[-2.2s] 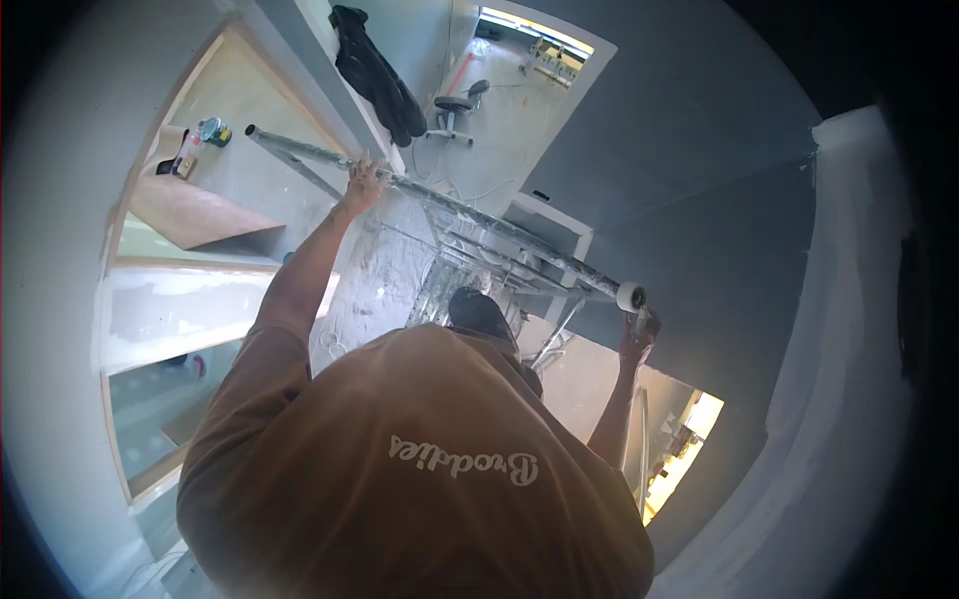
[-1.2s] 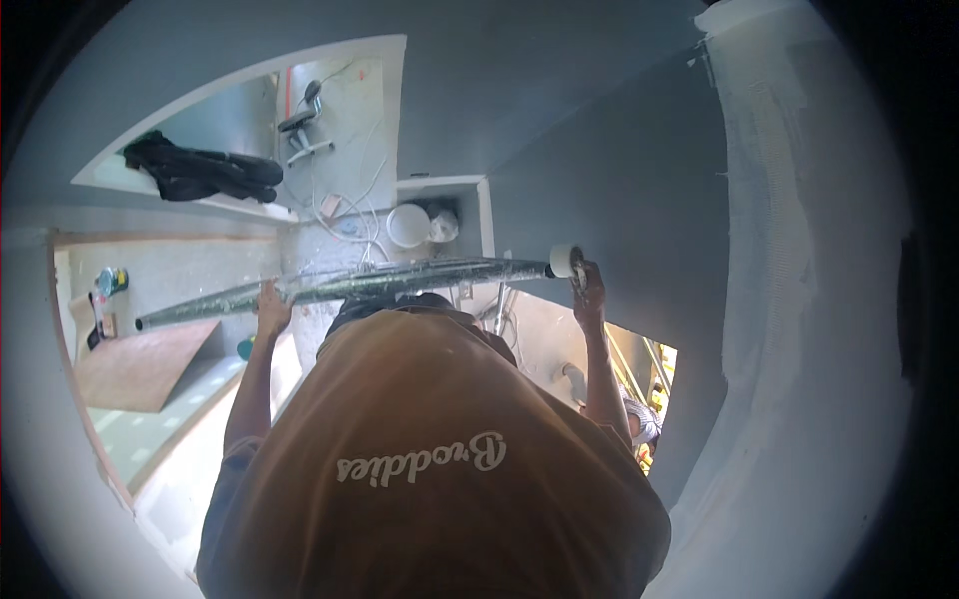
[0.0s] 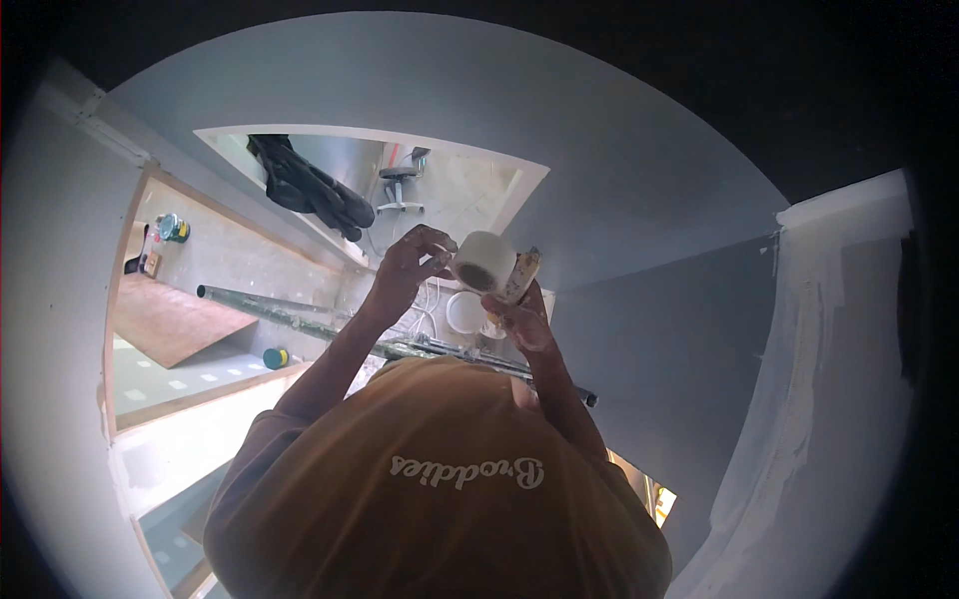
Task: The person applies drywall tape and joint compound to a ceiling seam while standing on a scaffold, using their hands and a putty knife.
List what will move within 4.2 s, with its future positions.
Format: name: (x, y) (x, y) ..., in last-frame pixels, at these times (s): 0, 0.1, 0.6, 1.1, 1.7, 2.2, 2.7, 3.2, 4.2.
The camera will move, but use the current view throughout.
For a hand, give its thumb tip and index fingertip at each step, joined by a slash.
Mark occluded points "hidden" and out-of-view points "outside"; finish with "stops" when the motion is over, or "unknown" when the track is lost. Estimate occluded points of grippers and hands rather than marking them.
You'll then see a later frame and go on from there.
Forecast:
roll of white mesh tape: (482, 262) (490, 259) (493, 233) (493, 221) (462, 205) (402, 222) (523, 248) (863, 183) hidden
plaster-covered utility knife: (517, 283) (524, 273) (534, 257) (525, 254) (489, 232) (431, 265) (560, 253) hidden hidden
left hand: (447, 258)/(449, 240) (453, 260)/(457, 229) (478, 270)/(460, 204) (468, 236)/(468, 193) (436, 189)/(436, 169) (393, 190)/(392, 181) (139, 33)/(149, 29) unknown
right hand: (485, 296)/(493, 256) (502, 286)/(490, 258) (522, 256)/(501, 237) (475, 248)/(503, 228) (454, 240)/(474, 216) (411, 269)/(422, 232) (524, 289)/(542, 238) unknown

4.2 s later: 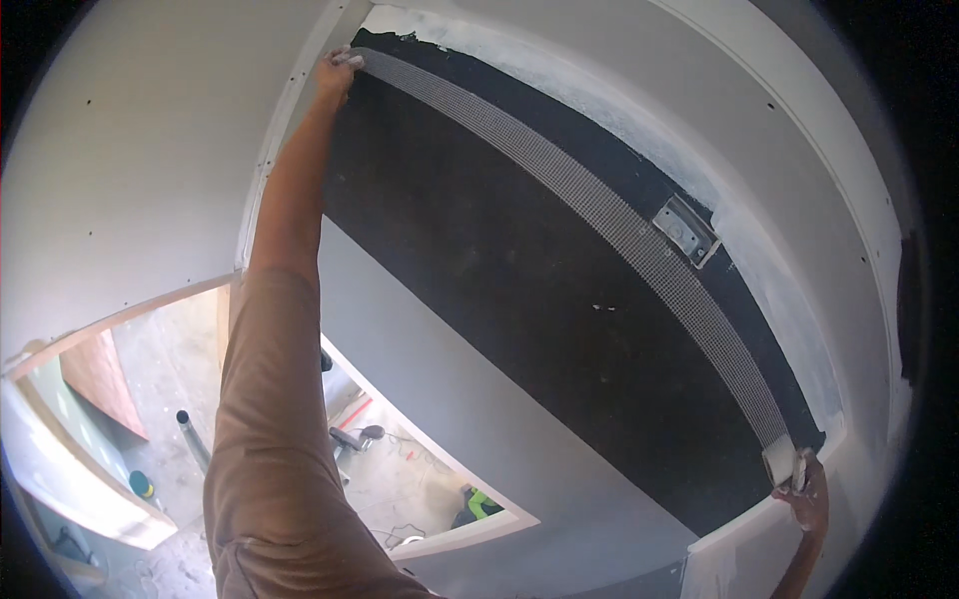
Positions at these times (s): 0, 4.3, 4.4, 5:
roll of white mesh tape: (781, 460) (764, 437) (766, 434) (756, 506)
plaster-covered utility knife: (800, 472) (781, 408) (783, 404) (772, 505)
long strip of mesh tape: (619, 225) (675, 286) (672, 285) (713, 333)
left hand: (362, 55)/(346, 43) (769, 410)/(787, 399) (771, 408)/(789, 396) (767, 405)/(779, 399)
right hand: (777, 491)/(804, 445) (773, 422)/(788, 421) (773, 421)/(789, 420) (766, 498)/(778, 490)

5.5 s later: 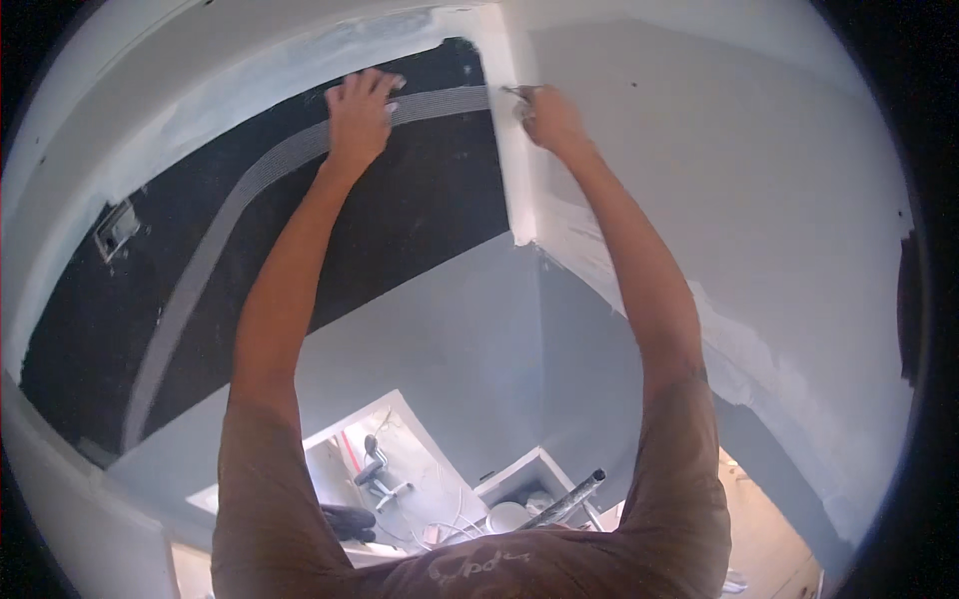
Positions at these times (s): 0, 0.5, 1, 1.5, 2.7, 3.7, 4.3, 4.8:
roll of white mesh tape: (523, 120) (513, 111) (525, 108) (551, 228) (528, 389) (506, 400) (521, 408) (522, 405)
plaster-covered utility knife: (520, 100) (512, 99) (529, 82) (551, 189) (526, 353) (548, 452) (535, 441) (546, 443)
long strip of mesh tape: (240, 201) (291, 205) (409, 242) (446, 330) (487, 446) hidden hidden hidden
left hand: (394, 101)/(405, 78) (471, 85)/(481, 59) (491, 76)/(498, 72) (480, 224)/(476, 227) (513, 409)/(509, 374) (492, 430)/(500, 406) (503, 441)/(514, 419) (507, 438)/(518, 416)
right hand: (527, 113)/(522, 98) (520, 110)/(510, 92) (515, 94)/(536, 84) (534, 209)/(534, 190) (526, 371)/(514, 339) (566, 472)/(561, 455) (557, 457)/(547, 429) (572, 460)/(561, 435)

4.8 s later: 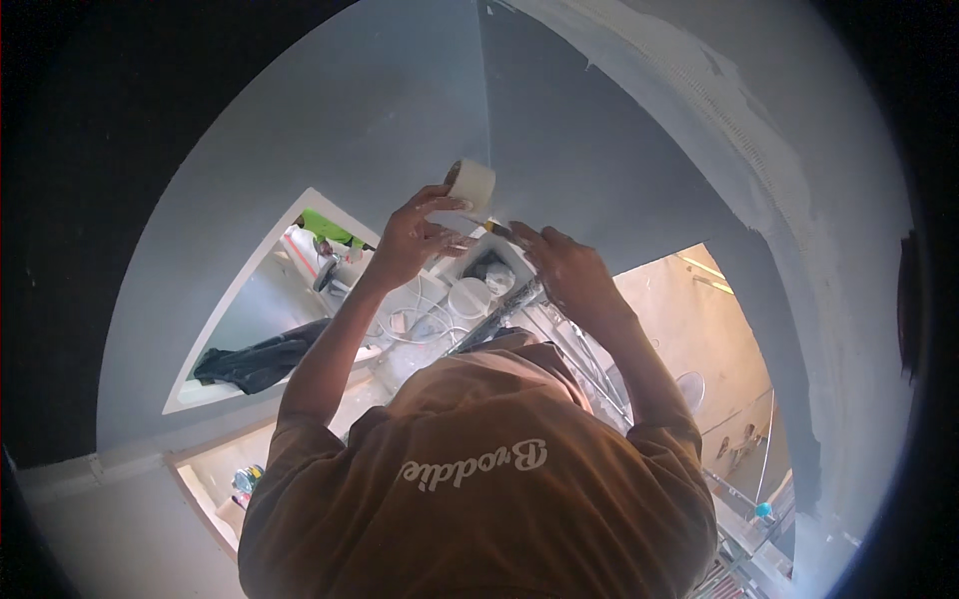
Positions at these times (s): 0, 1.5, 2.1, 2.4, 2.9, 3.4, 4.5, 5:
roll of white mesh tape: (470, 186) (505, 201) (482, 212) (479, 211) (540, 236) (574, 252) (558, 260) (558, 260)
plaster-covered utility knife: (506, 235) (572, 422) (555, 445) (551, 434) hidden hidden hidden hidden
long strip of mesh tape: hidden hidden hidden hidden hidden hidden (528, 260) (339, 192)
left hand: (455, 231)/(466, 200) (474, 238)/(485, 208) (458, 246)/(468, 216) (453, 248)/(463, 216) (514, 269)/(534, 252) (553, 271)/(564, 263) (513, 234)/(511, 204) (248, 206)/(231, 191)
right hand: (541, 257)/(526, 225) (567, 425)/(565, 421) (551, 459)/(545, 444) (543, 442)/(536, 429) (539, 427)/(536, 429) (557, 437)/(550, 438) (554, 254)/(562, 220) (337, 202)/(337, 194)

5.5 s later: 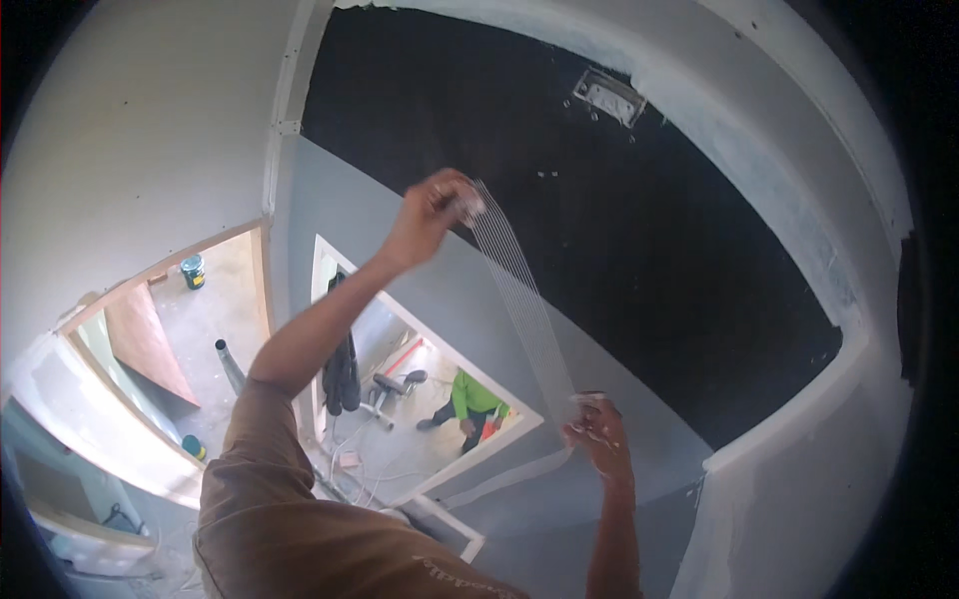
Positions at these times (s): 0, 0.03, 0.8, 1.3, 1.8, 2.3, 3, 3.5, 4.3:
long strip of mesh tape: (557, 382) (558, 367) (665, 96) (646, 90) (623, 67) (620, 48) (629, 52) (613, 53) (611, 43)
left hand: (476, 201)/(480, 196) (462, 180)/(466, 181) (359, 1)/outside (368, 6)/outside outside outside outside outside outside
right hand: (568, 424)/(576, 403) (571, 420)/(581, 399) (748, 197)/(743, 169) (729, 178)/(734, 152) (730, 186)/(735, 163) (730, 145)/(730, 118) (746, 150)/(734, 116) (736, 148)/(733, 119) (734, 147)/(726, 116)

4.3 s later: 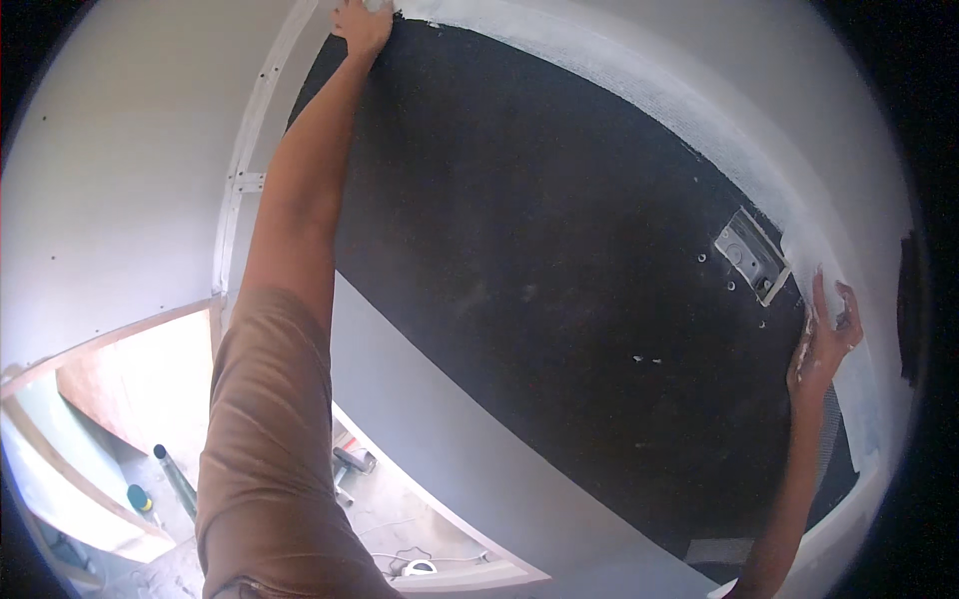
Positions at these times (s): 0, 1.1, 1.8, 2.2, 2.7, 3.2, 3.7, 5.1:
long strip of mesh tape: (734, 162) (781, 228) (788, 222) (789, 224) (789, 229) (789, 228) (782, 224) (816, 290)
left hand: (382, 2)/outside (655, 159)/(700, 159) (700, 158)/(719, 131) (709, 164)/(738, 138) (708, 158)/(737, 139) (706, 163)/(737, 147) (709, 177)/(737, 147) (808, 330)/(839, 300)
right hand: (818, 308)/(823, 274) (813, 306)/(820, 260) (813, 289)/(825, 253) (815, 289)/(826, 254) (819, 293)/(822, 252) (822, 296)/(824, 249) (831, 312)/(834, 265) (852, 385)/(861, 357)

